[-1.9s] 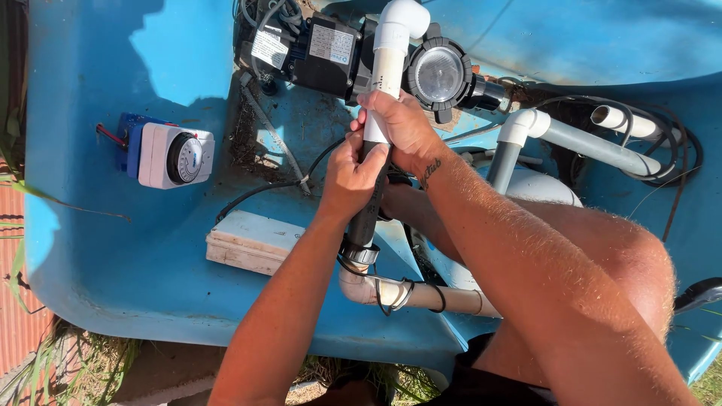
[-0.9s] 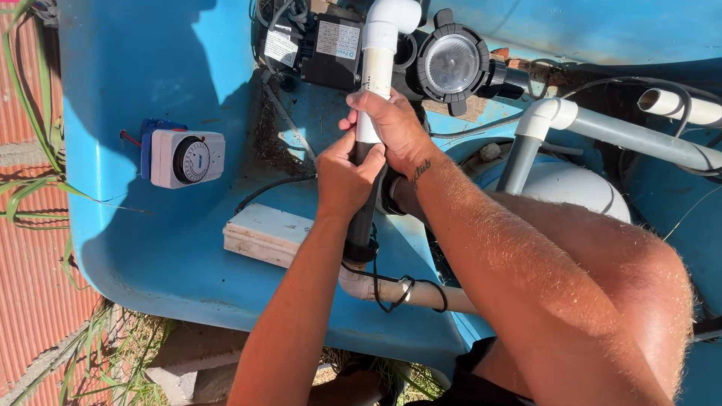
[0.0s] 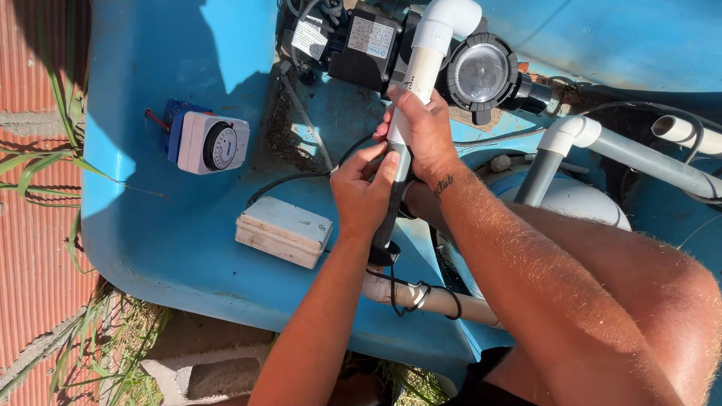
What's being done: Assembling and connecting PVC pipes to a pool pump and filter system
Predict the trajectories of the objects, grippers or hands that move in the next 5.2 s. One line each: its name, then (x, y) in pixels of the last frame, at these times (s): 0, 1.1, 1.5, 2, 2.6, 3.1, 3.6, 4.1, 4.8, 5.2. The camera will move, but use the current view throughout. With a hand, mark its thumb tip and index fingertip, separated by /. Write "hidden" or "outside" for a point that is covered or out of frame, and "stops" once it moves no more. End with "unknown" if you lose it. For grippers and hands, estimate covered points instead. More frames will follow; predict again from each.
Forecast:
left hand: (393, 153)/(387, 143) (402, 163)/(402, 153) (397, 162)/(402, 151) (402, 148)/(408, 147) (392, 143)/(405, 152) (404, 147)/(411, 141) (404, 142)/(406, 142) (394, 135)/(419, 159) (400, 134)/(419, 160) (409, 139)/(417, 134)
right hand: (389, 91)/(396, 97) (384, 86)/(401, 93) (394, 79)/(414, 85) (405, 77)/(424, 83) (389, 86)/(408, 94) (401, 83)/(408, 93) (410, 79)/(406, 92) (420, 71)/(406, 91) (408, 72)/(406, 93) (403, 77)/(393, 94)

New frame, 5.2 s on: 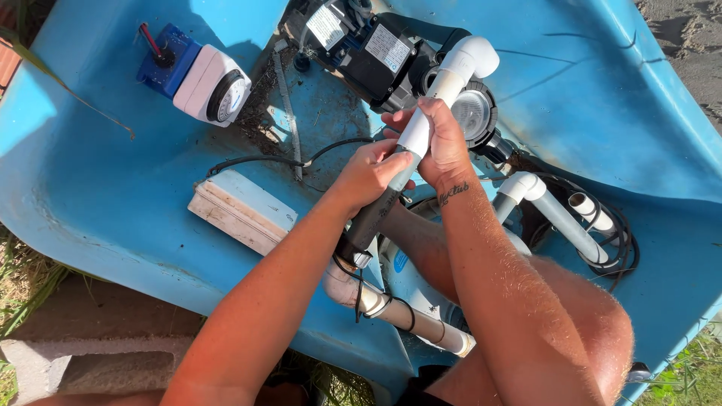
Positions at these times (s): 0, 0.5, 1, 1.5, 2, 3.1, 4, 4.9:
left hand: (417, 153)/(419, 152) (408, 156)/(409, 155) (409, 158)/(410, 151) (409, 158)/(404, 149) (403, 156)/(402, 148) (398, 158)/(397, 149) stops

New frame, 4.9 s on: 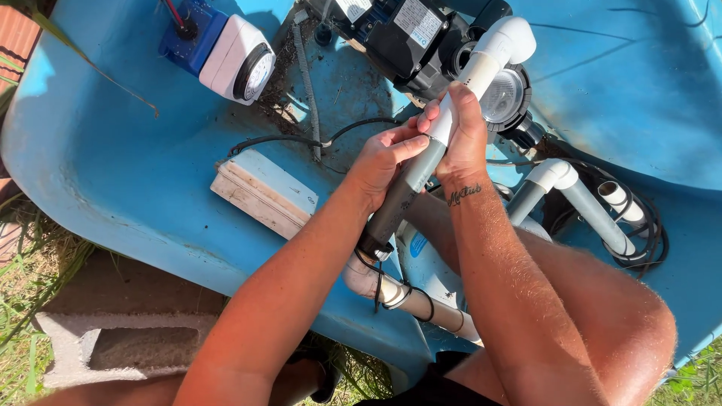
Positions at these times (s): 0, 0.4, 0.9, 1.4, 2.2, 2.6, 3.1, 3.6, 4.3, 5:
left hand: (425, 143)/(424, 136) (426, 141)/(424, 137) (439, 146)/(422, 140) (430, 143)/(423, 143) (427, 145)/(421, 157) (437, 149)/(416, 130) (445, 150)/(415, 120) (436, 148)/(423, 127) (466, 147)/(436, 116) (515, 99)/(473, 137)
right hand: (451, 89)/(440, 100) (449, 85)/(438, 98) (450, 83)/(440, 99) (443, 85)/(435, 100) (439, 84)/(428, 97) (442, 79)/(431, 94) (444, 81)/(432, 96) (441, 79)/(430, 94) (453, 80)/(436, 95) (433, 151)/(426, 128)

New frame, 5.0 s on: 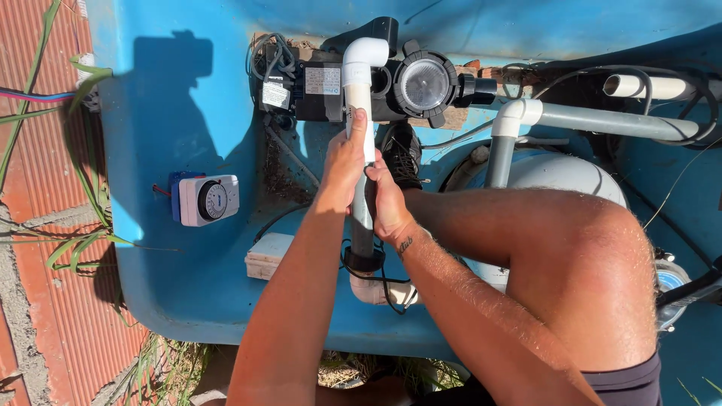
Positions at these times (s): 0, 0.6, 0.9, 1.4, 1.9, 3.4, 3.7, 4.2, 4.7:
white and grey PVC pipe with elbow: (363, 152) (361, 152) (359, 149) (355, 150) (354, 156) (356, 149) (362, 152) (362, 154) (349, 158)
left hand: (369, 108)/(380, 142) (355, 108)/(368, 142) (375, 119)/(363, 141) (383, 146)/(359, 147) (371, 152)/(357, 148) (317, 129)/(347, 138) (336, 142)/(382, 165) (377, 183)/(377, 182) (363, 192)/(365, 195)
right hand: (365, 167)/(359, 149) (363, 164)/(358, 147) (364, 164)/(359, 148) (365, 163)/(353, 154) (369, 161)/(345, 162) (340, 99)/(350, 105) (339, 116)/(347, 115) (343, 119)/(350, 117) (332, 120)/(342, 121)

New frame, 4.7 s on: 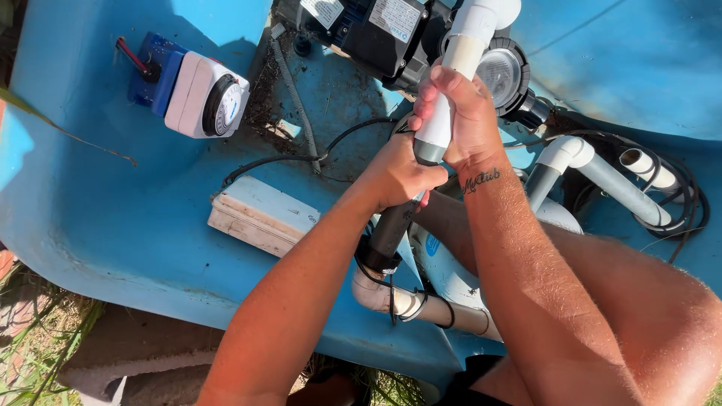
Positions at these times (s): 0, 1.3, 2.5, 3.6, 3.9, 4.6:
white and grey PVC pipe with elbow: (434, 130) (435, 136) (435, 125) (427, 134) (427, 133) (420, 134)
left hand: (434, 178)/(433, 182) (449, 152)/(417, 138) (494, 80)/(450, 112) (469, 122)/(431, 112) (455, 128)/(427, 111) (447, 126)/(421, 106)
right hand: (441, 72)/(444, 79) (435, 80)/(432, 91) (422, 151)/(387, 145) (438, 148)/(405, 182) (439, 149)/(404, 185) (433, 148)/(401, 183)

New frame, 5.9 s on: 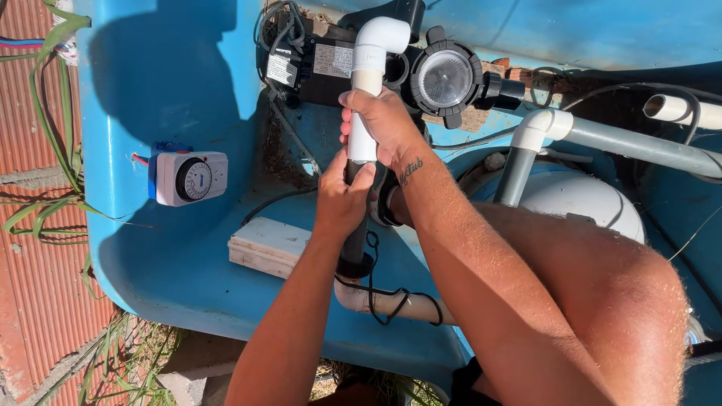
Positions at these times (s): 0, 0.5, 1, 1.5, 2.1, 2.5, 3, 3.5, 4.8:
left hand: (368, 163)/(364, 147) (359, 164)/(361, 146) (359, 167)/(370, 166) (359, 160)/(365, 145) (331, 250)/(318, 219) (387, 174)/(360, 164) (373, 165)/(351, 152) (374, 164)/(353, 153) (385, 170)/(365, 167)
right hand: (341, 101)/(343, 106) (338, 98)/(346, 100) (340, 99)/(349, 102) (340, 101)/(346, 111) (351, 101)/(358, 113) (353, 110)/(357, 117) (354, 107)/(358, 110) stops

